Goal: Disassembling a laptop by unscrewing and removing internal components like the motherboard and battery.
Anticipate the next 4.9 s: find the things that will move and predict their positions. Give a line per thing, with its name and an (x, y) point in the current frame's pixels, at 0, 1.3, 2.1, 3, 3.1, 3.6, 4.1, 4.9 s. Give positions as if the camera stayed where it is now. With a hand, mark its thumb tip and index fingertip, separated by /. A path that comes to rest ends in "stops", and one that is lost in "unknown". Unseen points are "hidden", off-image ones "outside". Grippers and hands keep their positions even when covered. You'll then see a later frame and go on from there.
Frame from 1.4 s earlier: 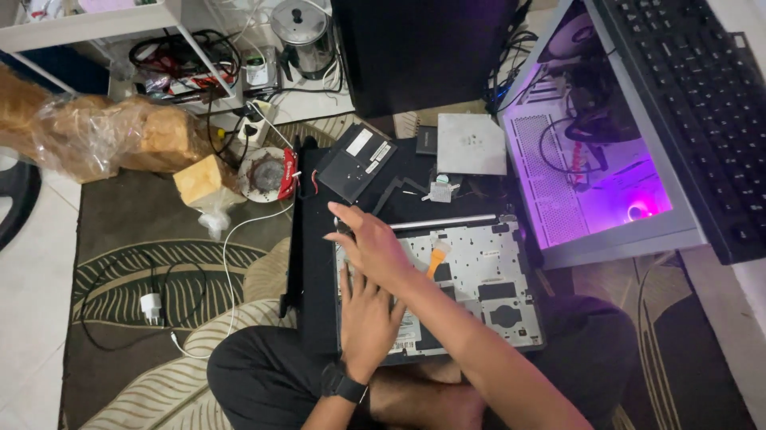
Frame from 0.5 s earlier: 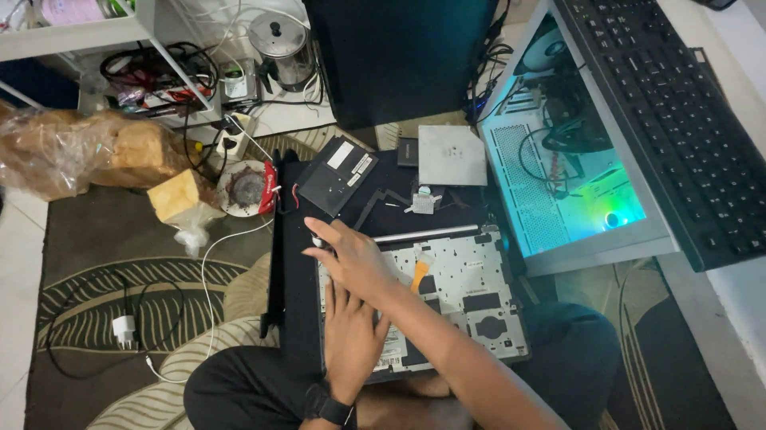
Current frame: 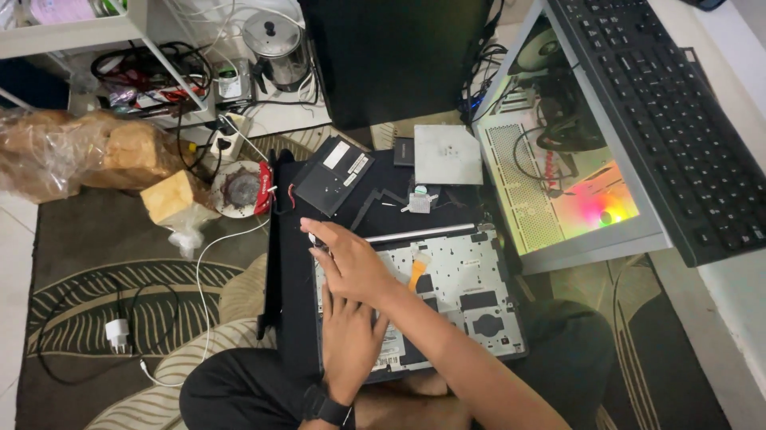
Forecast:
black and white screwdriver: (314, 236) (310, 241) (316, 247) (470, 254) (487, 255) (575, 259) (504, 249) (532, 242)
right hand: (314, 251)/(305, 221) (308, 254)/(303, 228) (334, 265)/(305, 230) (326, 257)/(295, 238) (338, 262)/(293, 244) (557, 246)/(557, 254) (496, 253)/(478, 264) (516, 241)/(501, 238)

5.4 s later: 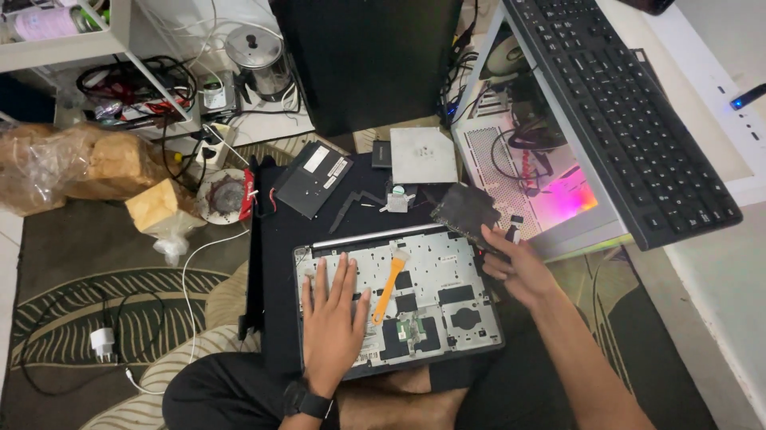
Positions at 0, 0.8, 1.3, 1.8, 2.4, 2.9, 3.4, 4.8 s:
black and white screwdriver: (513, 229) (492, 256) hidden hidden (485, 292) (498, 285) (497, 282) (450, 248)
green laptop motherboard: (468, 215) (440, 219) (438, 263) (435, 260) (437, 261) (435, 266) (436, 266) (428, 264)
orange plastic pry tool: (389, 288) (389, 288) (389, 288) (389, 306) (385, 310) (396, 310) (374, 313) (374, 313)
left hand: (369, 297)/(354, 259) (369, 298)/(354, 260) (374, 301)/(362, 262) (404, 312)/(394, 285) (367, 314)/(374, 307) (402, 301)/(382, 274) (419, 301)/(390, 275) (418, 299)/(394, 264)
right hand: (481, 232)/(504, 244) (483, 257)/(470, 230) (494, 301)/(465, 275) (485, 303)/(458, 274) (480, 297)/(464, 269) (480, 281)/(486, 258) (477, 274)/(486, 271) (459, 250)/(458, 233)

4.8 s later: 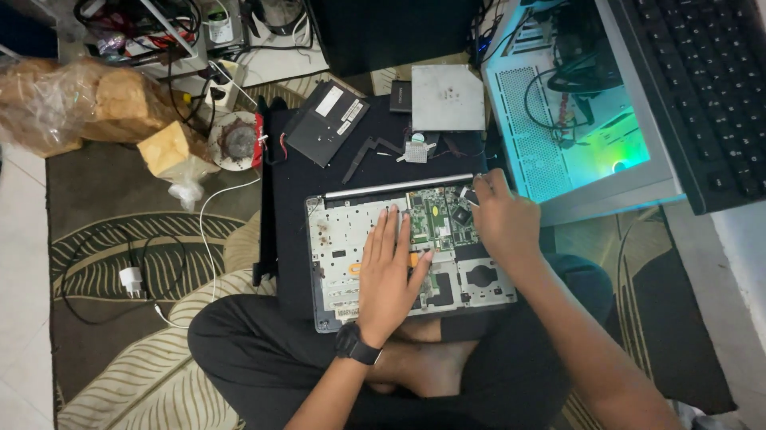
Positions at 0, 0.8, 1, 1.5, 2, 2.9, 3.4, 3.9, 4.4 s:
black and white screwdriver: (469, 201) (475, 198) (474, 197) (476, 196) (477, 193) (577, 326) outside outside outside
left hand: (432, 253)/(409, 216) (395, 232)/(392, 206) (322, 171)/(324, 167) (312, 137)/(311, 135) (321, 141)/(313, 141) (424, 323)/(441, 318) outside outside outside
right hand: (479, 204)/(479, 185) (471, 203)/(475, 183) (470, 203)/(476, 180) (471, 199)/(476, 179) (467, 199)/(476, 179) (548, 336)/(572, 274) outside outside outside

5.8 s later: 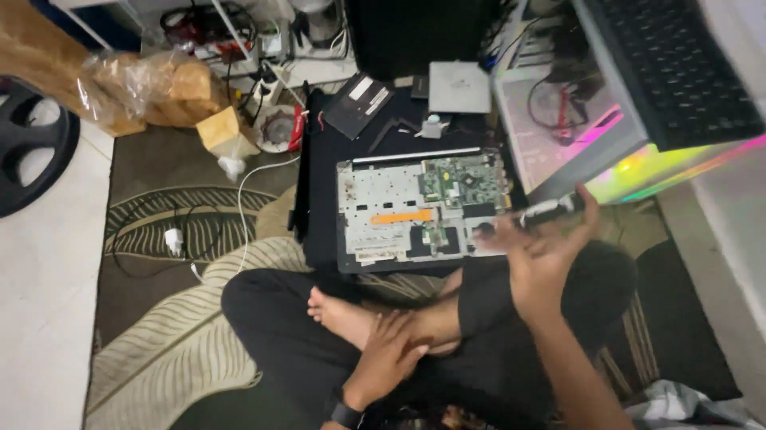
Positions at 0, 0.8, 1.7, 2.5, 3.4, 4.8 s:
black and white screwdriver: (539, 214) (456, 140) (438, 159) (439, 151) stops
left hand: (425, 345)/(422, 320) (428, 189)/(425, 168) (428, 194)/(425, 177) stops
right hand: (500, 221)/(572, 187) (439, 152)/(473, 117) (427, 169)/(447, 133) (430, 163)/(446, 129) (429, 168)/(448, 132) (428, 167)/(440, 139)

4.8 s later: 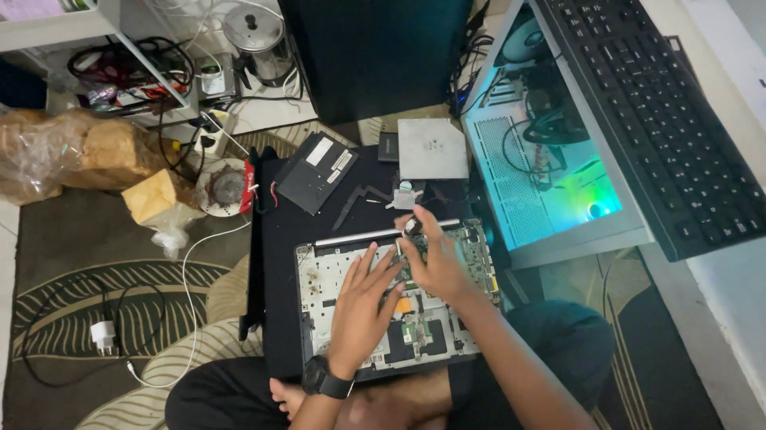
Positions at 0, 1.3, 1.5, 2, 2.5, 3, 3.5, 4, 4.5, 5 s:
black and white screwdriver: (410, 227) (414, 227) (415, 224) (413, 227) (412, 226) (409, 229) (447, 248) (563, 405) (586, 429) (560, 424)
left hand: (403, 287)/(405, 263) (397, 280)/(401, 264) (387, 275)/(396, 260) (301, 192)/(294, 178) (309, 183)/(302, 186) (305, 181)/(297, 185) (361, 315)/(380, 311) (436, 368)/(442, 373) (459, 366)/(473, 377) (452, 360)/(465, 364)
right hand: (401, 242)/(413, 214) (403, 235)/(419, 206) (402, 236)/(421, 205) (404, 237)/(421, 206) (402, 236)/(417, 207) (399, 238)/(413, 210) (414, 265)/(469, 227) (509, 387)/(582, 386) (510, 406)/(510, 377) (488, 400)/(498, 371)

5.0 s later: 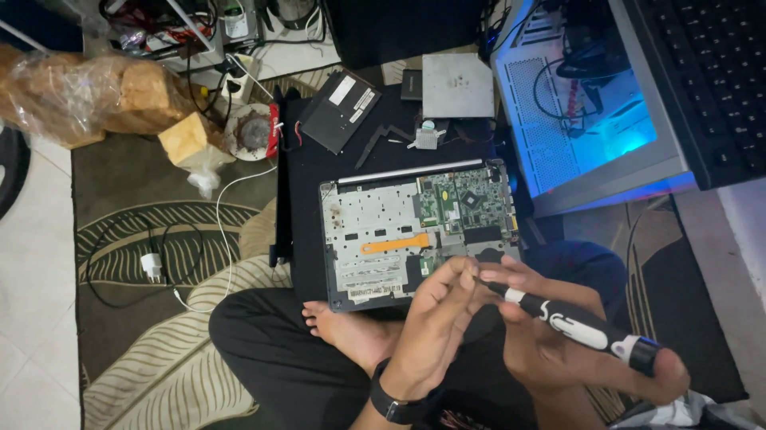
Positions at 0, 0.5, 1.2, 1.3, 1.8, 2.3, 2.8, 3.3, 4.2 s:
black and white screwdriver: (572, 321) (546, 294) (555, 159) (548, 149) (536, 145) (526, 153) (529, 151) (530, 141) (522, 149)
left hand: (472, 271)/(484, 277) (463, 261)/(483, 265) (433, 234)/(427, 215) (437, 235)/(433, 216) (439, 234)/(434, 210) stops
right hand: (505, 300)/(516, 278) (506, 289)/(603, 312) (533, 175)/(594, 138) (525, 165)/(580, 127) (521, 157)/(560, 123) (515, 163)/(542, 133) (504, 161)/(546, 127) (507, 161)/(541, 119) (506, 166)/(529, 130)

